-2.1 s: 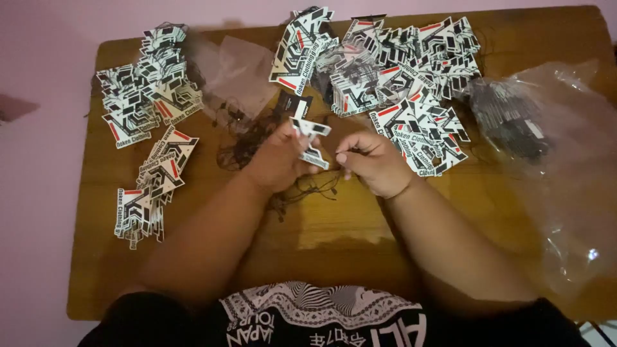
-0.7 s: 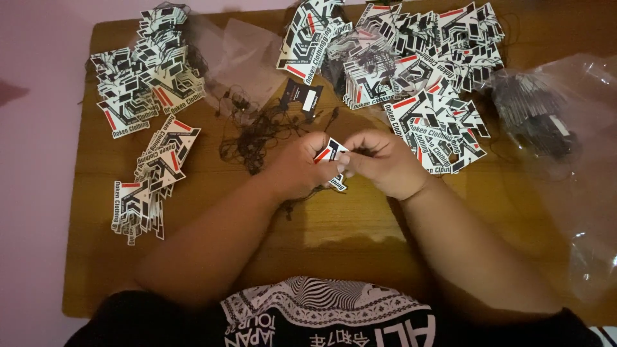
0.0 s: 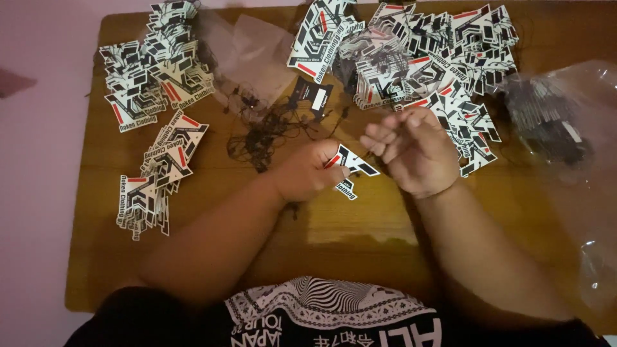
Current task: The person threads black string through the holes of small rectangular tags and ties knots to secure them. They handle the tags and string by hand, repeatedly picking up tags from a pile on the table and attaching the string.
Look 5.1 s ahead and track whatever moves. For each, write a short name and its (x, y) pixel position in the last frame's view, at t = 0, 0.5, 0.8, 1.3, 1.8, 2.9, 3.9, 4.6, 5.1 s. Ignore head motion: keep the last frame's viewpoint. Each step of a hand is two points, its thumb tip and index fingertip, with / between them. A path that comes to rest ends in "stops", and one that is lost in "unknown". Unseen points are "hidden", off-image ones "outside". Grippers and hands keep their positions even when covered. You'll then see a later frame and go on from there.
white, black and red clothing tag: (348, 169) (340, 165) (338, 150) (341, 159) (333, 148) (329, 145) (344, 168) (336, 158) (339, 155)
black tag string: (371, 154) (360, 147) (360, 155) (366, 146) (349, 149) (344, 153) (356, 158) (361, 148) (358, 147)
left hand: (347, 169)/(345, 175) (338, 164)/(342, 165) (339, 142)/(343, 147) (347, 159)/(335, 168) (342, 149)/(331, 158) (335, 137)/(328, 152) (354, 176)/(355, 151) (336, 168)/(351, 148) (352, 168)/(346, 132)
right hand: (408, 119)/(400, 119) (367, 144)/(362, 142) (353, 156)/(351, 154) (368, 141)/(368, 132) (352, 161)/(347, 156) (347, 163)/(341, 157) (358, 163)/(357, 165) (364, 145)/(359, 129) (359, 150)/(362, 146)

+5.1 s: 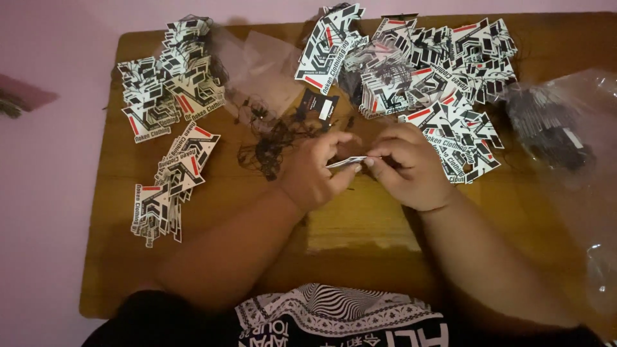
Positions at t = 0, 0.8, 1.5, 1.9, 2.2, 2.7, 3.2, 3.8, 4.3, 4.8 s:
white, black and red clothing tag: (351, 162) (431, 123) stops
left hand: (360, 174)/(355, 140) (358, 165)/(351, 164) (359, 164)/(348, 161) (342, 170)/(339, 170) (349, 165)/(340, 164) (358, 173)/(350, 156) (367, 183)/(368, 166) (362, 168)/(360, 168) (359, 167)/(356, 168) (356, 165)/(353, 169)
right hand: (367, 157)/(371, 153) (358, 180)/(366, 157) (359, 166)/(367, 162) (366, 164)/(370, 158) (399, 159)/(398, 168) (426, 154)/(414, 158) (368, 180)/(364, 158) (365, 173)/(356, 157) (364, 175)/(356, 157) (364, 170)/(360, 167)

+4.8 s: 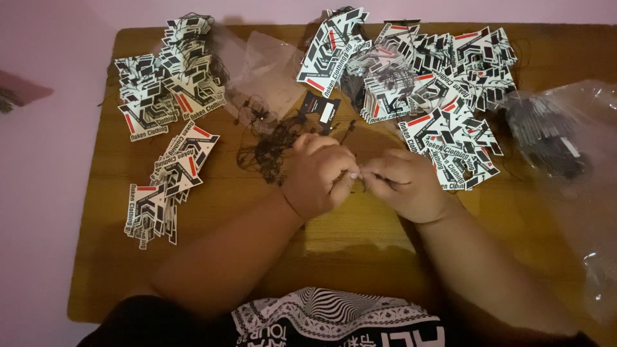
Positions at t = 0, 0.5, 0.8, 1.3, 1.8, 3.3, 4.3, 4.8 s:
white, black and red clothing tag: (146, 205) (146, 205) (146, 205) (146, 205) (146, 205) (146, 205) (155, 203) (159, 202)
black tag string: (360, 174) (361, 176) (361, 172) (354, 164) (351, 163) (357, 180) stops
left hand: (356, 168)/(353, 172) (354, 171)/(353, 175) (324, 154)/(331, 157) (318, 139)/(319, 142) (339, 154)/(334, 163) (354, 168)/(339, 182) (177, 213)/(182, 184) (170, 222)/(160, 174)
right hand: (365, 174)/(360, 170) (363, 173)/(361, 169) (373, 164)/(374, 162) (424, 164)/(434, 174) (362, 175)/(364, 162) (356, 180)/(362, 180) (361, 178)/(373, 189) (362, 178)/(370, 187)

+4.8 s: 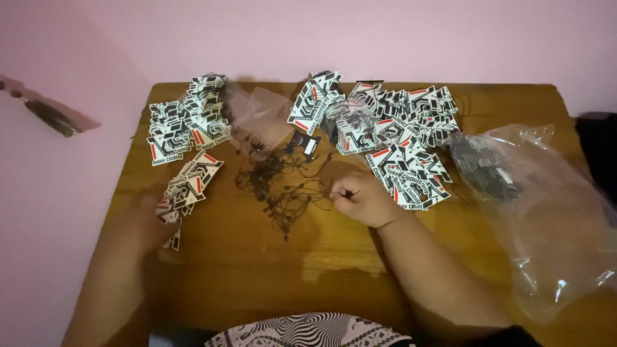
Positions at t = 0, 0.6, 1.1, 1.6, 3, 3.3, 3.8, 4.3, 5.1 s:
white, black and red clothing tag: (170, 209) (161, 208) (158, 211) (149, 200) (311, 183) (315, 188) (315, 190) (313, 189) (318, 197)
left hand: (176, 225)/(174, 187) (169, 222)/(155, 203) (168, 228)/(149, 211) (143, 207)/(132, 178) (309, 184)/(308, 179) (315, 190)/(310, 180) (314, 194)/(311, 177) (313, 193)/(309, 183) (324, 201)/(317, 195)
right hand: (334, 195)/(340, 202) (333, 195)/(337, 199) (332, 196)/(335, 201) (332, 196)/(335, 200) (333, 193)/(331, 189) (333, 190)/(333, 190) (330, 191)/(332, 192) stops

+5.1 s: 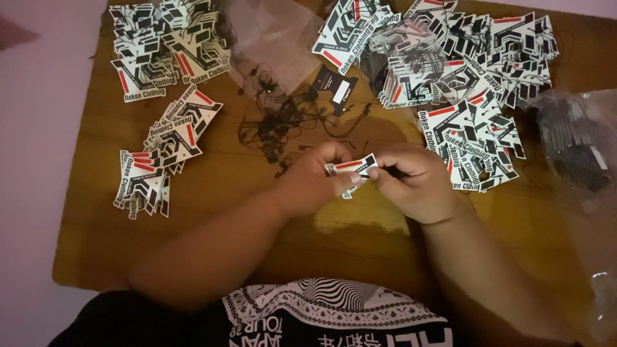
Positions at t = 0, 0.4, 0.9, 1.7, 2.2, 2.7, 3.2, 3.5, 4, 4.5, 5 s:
white, black and red clothing tag: (353, 173) (354, 176) (350, 173) (356, 184) (345, 160) (343, 167) (347, 178) (343, 166) (351, 180) (345, 164) (347, 183)
black tag string: (373, 172) (384, 162) (378, 157) (361, 162) (360, 172) (354, 178) (357, 159) (353, 179) (359, 160) (355, 172) (359, 165)
left hand: (358, 177)/(348, 166) (355, 181)/(355, 164) (345, 159)/(343, 159) (355, 181)/(355, 167) (338, 151)/(333, 145) (347, 161)/(335, 150) (353, 184)/(344, 166) (348, 160)/(336, 151) (352, 187)/(350, 171) (347, 166)/(337, 155) (357, 194)/(344, 177)
right hand: (367, 175)/(371, 174) (441, 126)/(430, 129) (397, 153)/(392, 146) (359, 173)/(359, 173) (363, 174)/(360, 168) (353, 184)/(350, 180) (368, 165)/(362, 159) (353, 188)/(351, 189) (370, 166)/(365, 159) (359, 180)/(357, 174) (360, 182)/(359, 190)

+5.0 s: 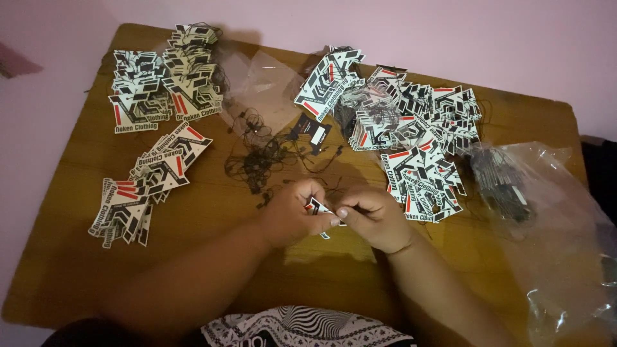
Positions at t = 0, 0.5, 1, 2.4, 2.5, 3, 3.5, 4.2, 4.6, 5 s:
white, black and red clothing tag: (324, 214) (325, 206) (409, 165) (410, 175) stops
black tag string: hidden hidden (351, 199) (332, 204) (330, 206) (330, 217) (335, 208) (335, 227) (322, 215) (328, 214)
left hand: (333, 223)/(322, 208) (326, 202)/(319, 196) (331, 221)/(327, 201) (324, 210)/(325, 190) (324, 209)/(324, 197) (326, 202)/(326, 198) (328, 200)/(325, 201) (337, 222)/(335, 213) (310, 204)/(303, 212) (300, 189)/(298, 202)
right hand: (337, 210)/(336, 217) (333, 214)/(337, 210) (424, 170)/(426, 179) (338, 217)/(343, 205) (334, 213)/(342, 210) (327, 212)/(337, 213) (323, 215)/(331, 189) (322, 223)/(328, 197) (326, 218)/(327, 218) (380, 213)/(398, 228)

